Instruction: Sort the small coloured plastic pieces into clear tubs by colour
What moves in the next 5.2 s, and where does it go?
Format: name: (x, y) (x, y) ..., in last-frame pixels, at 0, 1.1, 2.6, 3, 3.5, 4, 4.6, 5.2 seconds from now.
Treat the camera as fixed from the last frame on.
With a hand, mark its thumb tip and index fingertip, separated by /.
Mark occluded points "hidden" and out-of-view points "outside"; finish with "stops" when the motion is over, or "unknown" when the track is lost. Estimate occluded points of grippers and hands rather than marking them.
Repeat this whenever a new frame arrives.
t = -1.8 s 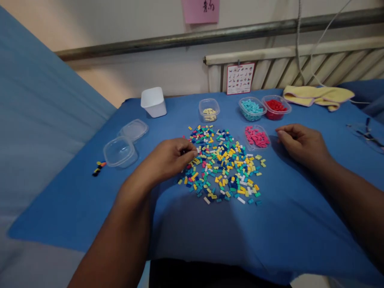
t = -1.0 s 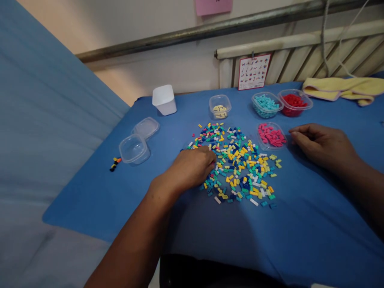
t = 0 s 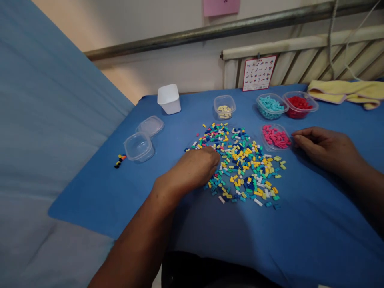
small pink plastic piece: hidden hidden (232, 162) (277, 144) (273, 127) hidden hidden hidden
left hand: (214, 164)/(212, 171) (211, 175)/(211, 184) (231, 163)/(229, 167) (275, 145)/(270, 149) (273, 129)/(275, 128) (208, 168)/(205, 172) (207, 178)/(203, 181) (207, 179)/(210, 181)

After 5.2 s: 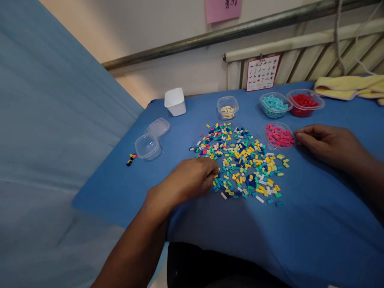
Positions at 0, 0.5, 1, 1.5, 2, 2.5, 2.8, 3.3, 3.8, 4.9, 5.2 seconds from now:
small pink plastic piece: hidden (197, 165) (196, 165) (198, 166) (243, 148) (273, 118) hidden hidden hidden hidden hidden
left hand: (209, 175)/(212, 178) (195, 161)/(196, 164) (198, 168)/(197, 167) (195, 169)/(199, 171) (241, 149)/(242, 153) (271, 118)/(272, 120) (222, 135)/(222, 137) (197, 153)/(200, 155) (200, 153)/(203, 152) (204, 154)/(207, 157) (204, 156)/(209, 158)

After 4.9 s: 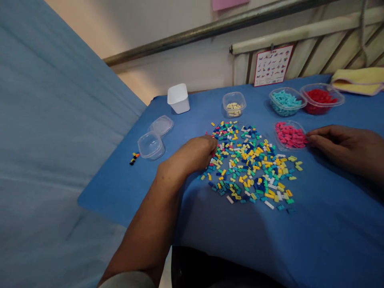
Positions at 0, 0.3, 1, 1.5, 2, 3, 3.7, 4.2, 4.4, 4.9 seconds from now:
small pink plastic piece: hidden hidden hidden hidden (219, 142) (289, 129) hidden hidden hidden hidden
left hand: (209, 154)/(212, 157) (209, 156)/(214, 158) (215, 153)/(217, 158) (217, 152)/(218, 158) (217, 147)/(220, 147) (284, 133)/(288, 134) (222, 149)/(220, 152) (214, 168)/(210, 171) (214, 167)/(211, 171) (219, 152)/(221, 153)

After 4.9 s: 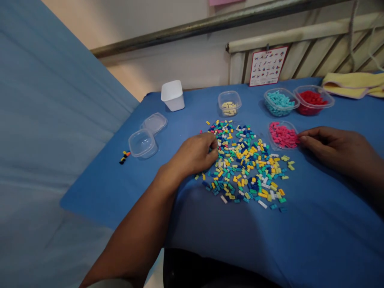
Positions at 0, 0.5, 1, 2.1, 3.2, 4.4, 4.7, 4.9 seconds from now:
small pink plastic piece: (226, 148) (226, 148) (224, 147) hidden (276, 127) hidden hidden hidden
left hand: (213, 152)/(215, 153) (212, 146)/(211, 150) (222, 145)/(222, 147) (212, 143)/(215, 148) (269, 131)/(270, 134) (225, 144)/(227, 147) (225, 146)/(225, 152) (224, 145)/(223, 147)

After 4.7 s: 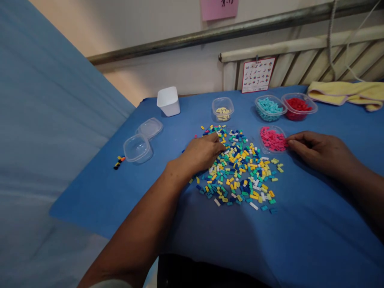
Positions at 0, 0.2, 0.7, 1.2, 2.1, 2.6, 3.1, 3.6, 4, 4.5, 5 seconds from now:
small pink plastic piece: hidden hidden hidden hidden hidden hidden (204, 153) (204, 153) (207, 150) (218, 147) (272, 134)
left hand: (220, 151)/(220, 156) (218, 150)/(218, 152) (247, 151)/(248, 152) (243, 122)/(245, 122) (201, 150)/(204, 150) (203, 154)/(204, 156) (191, 135)/(194, 130) (194, 140)/(197, 140) (204, 152)/(208, 153) (218, 149)/(219, 151) (269, 135)/(273, 136)

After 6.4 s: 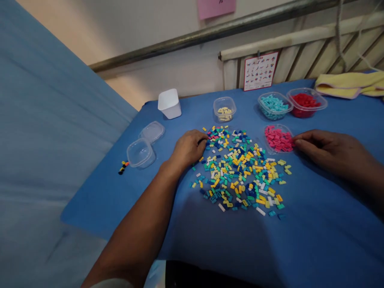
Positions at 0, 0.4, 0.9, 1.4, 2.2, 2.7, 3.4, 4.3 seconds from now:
left hand: (206, 141)/(210, 140) (203, 142)/(210, 140) (198, 139)/(206, 136) (205, 142)/(205, 146) (207, 145)/(214, 140) (208, 146)/(214, 145) (212, 140)/(214, 140) (213, 143)/(216, 143)

